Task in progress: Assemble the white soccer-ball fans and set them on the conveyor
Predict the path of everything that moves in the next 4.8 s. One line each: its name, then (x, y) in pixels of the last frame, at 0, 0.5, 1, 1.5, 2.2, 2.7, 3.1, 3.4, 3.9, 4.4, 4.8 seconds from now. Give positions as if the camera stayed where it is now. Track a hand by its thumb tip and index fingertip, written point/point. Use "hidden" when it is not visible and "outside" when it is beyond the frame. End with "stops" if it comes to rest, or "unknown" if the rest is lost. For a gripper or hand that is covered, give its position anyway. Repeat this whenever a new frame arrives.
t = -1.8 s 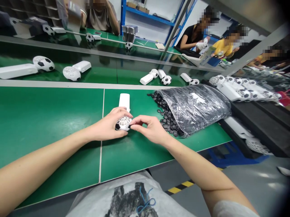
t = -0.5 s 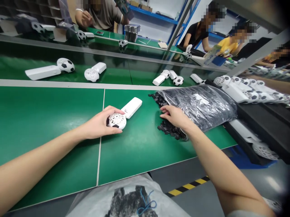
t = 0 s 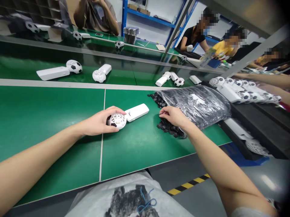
white soccer-ball fan: (127, 116) (126, 116) (126, 114) (113, 75) (121, 70) stops
white soccer-ball fan: (102, 74) (102, 74) (102, 74) (102, 74) (133, 73) (119, 122) (120, 123) (122, 120) (124, 123) (121, 117) (122, 117)
black pentagon piece: (160, 115) (127, 122) (124, 125) hidden hidden hidden hidden hidden hidden hidden hidden
black pentagon piece: hidden hidden hidden hidden hidden (153, 121) (134, 127) (132, 127) (131, 129) (122, 127) (121, 127)
left hand: (119, 129)/(126, 115) (118, 129)/(126, 117) (124, 126)/(125, 118) (112, 89)/(109, 81) (132, 93)/(130, 87) (129, 140)/(125, 122) (133, 134)/(134, 112) (135, 129)/(135, 113) (129, 131)/(131, 114) (118, 121)/(132, 115) (117, 121)/(132, 114)
right hand: (160, 115)/(159, 116) (130, 122)/(127, 125) (124, 125)/(128, 125) (157, 118)/(158, 113) (161, 121)/(158, 120) (154, 122)/(153, 121) (135, 129)/(134, 130) (132, 128)/(134, 117) (159, 118)/(161, 117) (158, 120)/(158, 121) (154, 117)/(152, 116)

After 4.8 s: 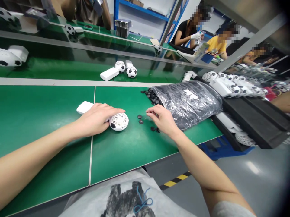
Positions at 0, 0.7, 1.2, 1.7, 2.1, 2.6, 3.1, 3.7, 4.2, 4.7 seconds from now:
white soccer-ball fan: (107, 117) (107, 116) (106, 116) (107, 117) (108, 117) (114, 114) (117, 114) (118, 114) stops
black pentagon piece: (141, 122) (133, 124) (124, 126) (124, 127) (123, 129) (120, 129) (114, 131) hidden hidden hidden
black pentagon piece: (140, 116) hidden hidden hidden hidden (140, 116) (129, 129) (125, 129) stops
left hand: (108, 120)/(124, 112) (124, 131)/(124, 112) (124, 128)/(123, 114) (125, 129)/(123, 114) (126, 132)/(125, 116) (124, 133)/(128, 116) (114, 133)/(128, 122) (124, 133)/(129, 124) (124, 131)/(129, 124) (126, 135)/(127, 123)
right hand: (147, 114)/(145, 113) (134, 124)/(131, 125) (124, 128)/(127, 125) (125, 127)/(127, 126) (129, 121)/(133, 118) (139, 120)/(140, 117) (132, 129)/(130, 130) (126, 129)/(128, 129) (123, 130)/(129, 128) (154, 115)/(153, 115)

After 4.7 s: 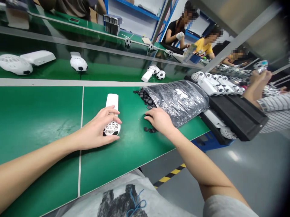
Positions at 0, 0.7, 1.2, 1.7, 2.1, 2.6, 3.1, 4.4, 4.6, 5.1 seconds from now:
white soccer-ball fan: (112, 116) (108, 117) (107, 115) (91, 88) (90, 52) (103, 59) stops
white soccer-ball fan: (27, 61) (27, 61) (27, 61) (27, 61) (27, 61) (49, 61) outside stops
white soccer-ball fan: (78, 62) (78, 62) (78, 62) (78, 62) (78, 62) (78, 62) (78, 62) (92, 114) (91, 120) (87, 123)
black pentagon piece: (146, 115) (107, 127) (104, 126) hidden hidden hidden hidden hidden hidden hidden
left hand: (119, 138)/(120, 125) (109, 134)/(108, 115) (105, 128)/(105, 121) (90, 103)/(88, 92) (99, 64)/(93, 55) (57, 86)/(57, 77) (79, 84)/(83, 69) (101, 128)/(109, 108) (111, 126)/(110, 106) (113, 128)/(112, 106)
right hand: (147, 115)/(146, 116) (112, 128)/(107, 131) (103, 129)/(107, 119) (140, 116)/(140, 115) (146, 123)/(147, 119) unknown

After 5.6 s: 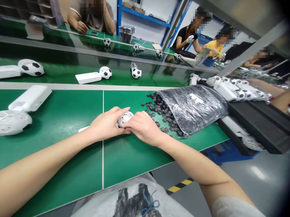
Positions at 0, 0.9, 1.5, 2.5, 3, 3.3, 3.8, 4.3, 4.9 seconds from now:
white soccer-ball fan: (114, 122) (113, 116) (113, 111) (113, 111) (122, 111) stops
black pentagon piece: (124, 127) (122, 124) (118, 121) (118, 122) hidden hidden hidden hidden hidden
black pentagon piece: hidden hidden (129, 121) (129, 122) (123, 125) (119, 125) (116, 125) hidden hidden
black pentagon piece: hidden hidden hidden hidden hidden (146, 111) (130, 125) (128, 126) (127, 126)
left hand: (130, 131)/(129, 108) (118, 121)/(127, 110) (132, 126)/(127, 109) (131, 124)/(127, 111) (128, 130)/(129, 113) (127, 131)/(130, 113) (126, 131)/(132, 116) (131, 129)/(133, 118) (128, 130)/(133, 118)
right hand: (127, 127)/(125, 128) (144, 104)/(142, 106) (131, 121)/(131, 123) (127, 122)/(133, 121) (150, 110)/(148, 111) (146, 112)/(147, 111) (138, 123)/(130, 128) (130, 124)/(129, 126) (128, 126)/(131, 124)

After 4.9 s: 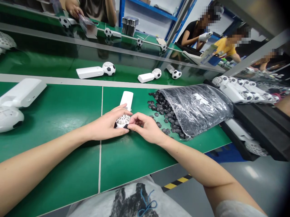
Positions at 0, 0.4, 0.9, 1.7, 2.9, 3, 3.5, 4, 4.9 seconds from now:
white soccer-ball fan: (125, 112) (124, 108) (133, 114) (127, 116) (127, 110) (129, 110) (132, 114) (127, 110) (128, 102)
black pentagon piece: hidden hidden (146, 117) (128, 121) (124, 122) stops
left hand: (128, 131)/(133, 118) (126, 127)/(131, 117) (130, 129)/(129, 114) (120, 126)/(128, 112) (123, 126)/(127, 114) (122, 125)/(127, 114) (122, 126)/(127, 115) (123, 126)/(128, 114) (125, 126)/(127, 114)
right hand: (128, 126)/(131, 125) (126, 123)/(131, 121) (147, 118)/(145, 117) (131, 123)/(127, 122) (125, 123)/(127, 124) (124, 124)/(128, 124) (124, 124)/(127, 124) (126, 124)/(128, 124) (127, 122)/(126, 124)

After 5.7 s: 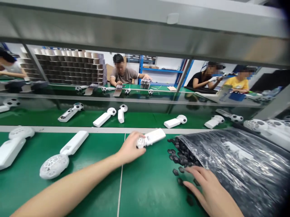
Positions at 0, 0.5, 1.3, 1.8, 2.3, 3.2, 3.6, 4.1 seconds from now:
white soccer-ball fan: (65, 154) (65, 154) (65, 154) (92, 175) (138, 177) (142, 179) (142, 179) (138, 171)
white soccer-ball fan: (149, 139) (160, 122) stops
black pentagon piece: hidden hidden hidden hidden (177, 174) (154, 185) (153, 184) (145, 180)
black pentagon piece: hidden hidden hidden hidden hidden hidden (179, 163) (172, 182)
left hand: (143, 148)/(145, 138) (119, 115)/(113, 109) (108, 130)/(105, 119) (89, 192)/(106, 164) (152, 179)/(148, 155) (157, 190)/(154, 164) (153, 192)/(153, 164) (139, 173)/(155, 163)
right hand: (185, 180)/(183, 171) (188, 180)/(187, 170) (193, 181)/(190, 176) (203, 182)/(193, 177) (181, 179)/(178, 181) (153, 189)/(161, 182) (176, 167)/(178, 167) (174, 184)/(171, 183)

